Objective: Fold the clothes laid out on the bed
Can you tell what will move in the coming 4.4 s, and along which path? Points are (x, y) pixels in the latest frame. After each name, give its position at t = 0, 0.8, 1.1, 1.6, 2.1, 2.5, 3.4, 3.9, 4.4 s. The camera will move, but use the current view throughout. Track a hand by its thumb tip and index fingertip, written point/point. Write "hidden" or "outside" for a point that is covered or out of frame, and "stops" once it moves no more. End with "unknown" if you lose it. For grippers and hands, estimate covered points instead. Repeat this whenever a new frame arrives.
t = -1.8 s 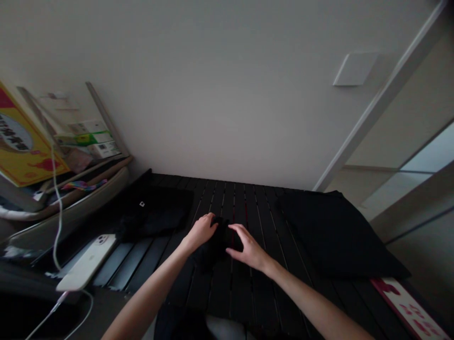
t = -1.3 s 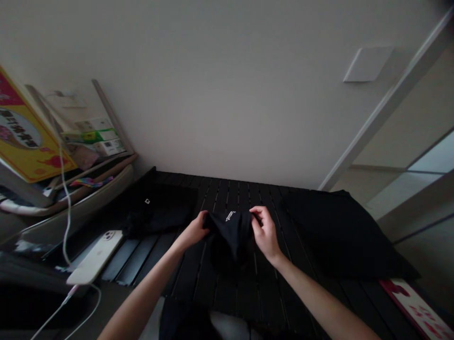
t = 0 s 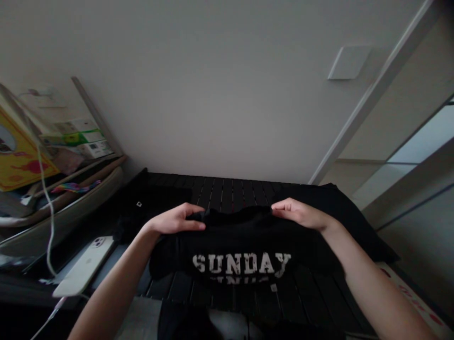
black SUNDAY FUNDAY shirt: (241, 253) (231, 223) (231, 228) (236, 232) (238, 232) (249, 233) (241, 235) (232, 235) (229, 235)
left hand: (206, 223)/(208, 223) (214, 218)/(213, 205) (214, 227)/(210, 208) (197, 203)/(195, 196) (198, 196)/(197, 195) (223, 189)/(220, 187) (224, 212)/(221, 200) (218, 205)/(211, 194) (223, 212)/(219, 200)
right hand: (271, 206)/(275, 213) (247, 220)/(246, 208) (247, 226)/(247, 211) (221, 254)/(218, 232) (205, 260)/(195, 252) (221, 270)/(219, 262) (265, 206)/(266, 206) (227, 199)/(227, 197) (239, 239)/(236, 229)

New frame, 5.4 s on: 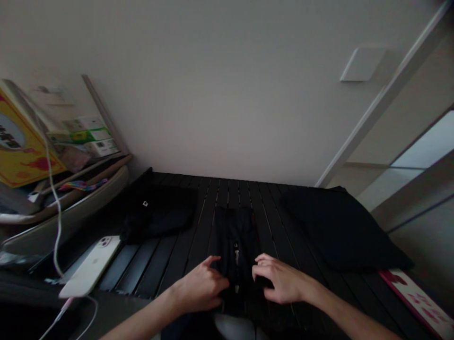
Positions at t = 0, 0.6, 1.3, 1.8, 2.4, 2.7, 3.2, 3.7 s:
black SUNDAY FUNDAY shirt: (237, 255) (235, 232) (237, 231) (302, 217) (337, 216) stops
black T-shirt with small white logo: (159, 212) (159, 212) (159, 212) (159, 212) (159, 212) (159, 212) (175, 210) (248, 234)
left hand: (220, 296)/(230, 290) (229, 230)/(230, 214) (220, 228)/(219, 227) (290, 212)/(281, 216) (259, 217)/(263, 210) (219, 215)/(220, 205) (201, 212)/(203, 210) (234, 211)/(236, 204)
right hand: (266, 291)/(256, 284) (241, 228)/(240, 214) (251, 228)/(253, 227) (317, 206)/(313, 202) (295, 216)/(291, 210) (266, 224)/(266, 215) (265, 226)/(264, 216) (268, 222)/(276, 208)

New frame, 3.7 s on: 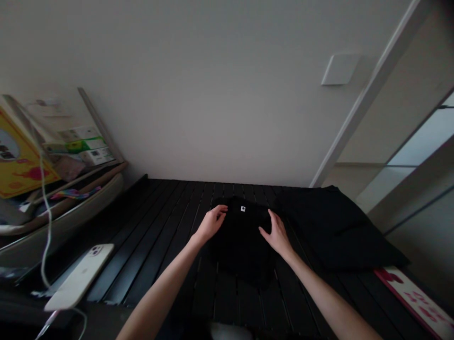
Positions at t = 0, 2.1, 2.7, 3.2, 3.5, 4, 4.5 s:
black T-shirt with small white logo: (240, 238) (220, 195) (229, 218) (230, 216) (226, 207) (226, 212) (220, 240)
left hand: (226, 214)/(228, 208) (171, 168)/(167, 165) (217, 225)/(220, 212) (199, 210)/(202, 209) (169, 211)/(171, 205) (223, 237)/(233, 234) (182, 257)/(193, 248)
right hand: (262, 225)/(269, 210) (275, 159)/(278, 157) (250, 232)/(254, 223) (255, 235)/(255, 239) (278, 217)/(280, 219) (268, 229)/(261, 222) (276, 229)/(273, 217)

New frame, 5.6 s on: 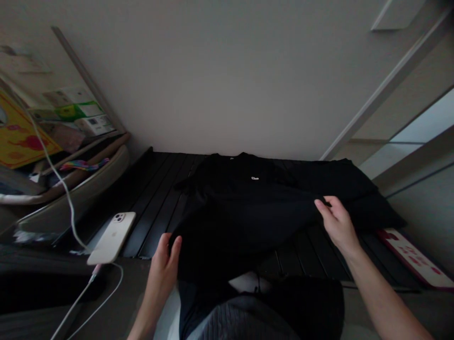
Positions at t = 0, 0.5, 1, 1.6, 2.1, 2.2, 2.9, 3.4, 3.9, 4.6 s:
black T-shirt with small white logo: (241, 212) (245, 225) (238, 218) (237, 205) (237, 211) (237, 211) (253, 209) (252, 212) (260, 213) (266, 220)
left hand: (183, 239)/(179, 241) (180, 207)/(178, 204) (194, 172)/(192, 170) (191, 154)/(190, 152) (181, 154)/(180, 157) (178, 149)/(177, 153) (247, 145)/(247, 144) (231, 183)/(231, 175) (225, 214)/(224, 195) (248, 235)/(245, 236)

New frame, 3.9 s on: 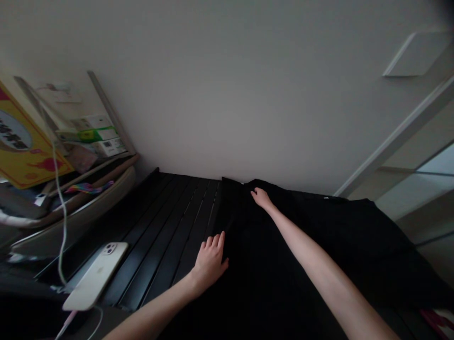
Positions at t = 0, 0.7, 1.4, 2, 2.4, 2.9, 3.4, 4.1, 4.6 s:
black T-shirt with small white logo: (266, 260) (272, 274) (276, 268) (275, 269) (272, 265) (257, 264) (250, 252) (247, 265) (258, 299)
left hand: (224, 259)/(225, 233) (247, 305)/(245, 302) (267, 281)/(266, 255) (258, 285)/(255, 255) unknown
right hand: (252, 192)/(254, 194) (262, 202)/(266, 189) (293, 212)/(299, 206) (288, 216)/(290, 213) (284, 191)/(288, 189) (244, 203)/(248, 193) (247, 179)/(246, 175) (252, 250)/(254, 242) outside/(297, 319)

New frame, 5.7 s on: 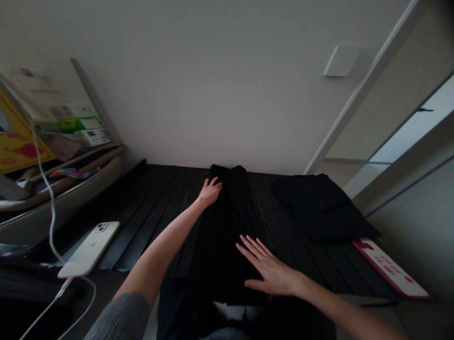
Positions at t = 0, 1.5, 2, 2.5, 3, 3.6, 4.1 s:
black T-shirt with small white logo: (231, 236) (236, 213) (235, 215) (235, 207) (237, 207) (316, 204) (309, 205)
left hand: (216, 192)/(224, 188) (211, 185)/(208, 179) (217, 192)/(214, 183) (212, 181)/(206, 175) (225, 198)/(214, 185) (293, 193)/(284, 172) (232, 211)/(227, 200)
right hand: (249, 287)/(238, 246) (258, 183)/(257, 178) (252, 192)/(254, 185) (251, 182)/(257, 180) (252, 190)/(253, 188) (313, 168)/(318, 160) (241, 209)/(244, 199)

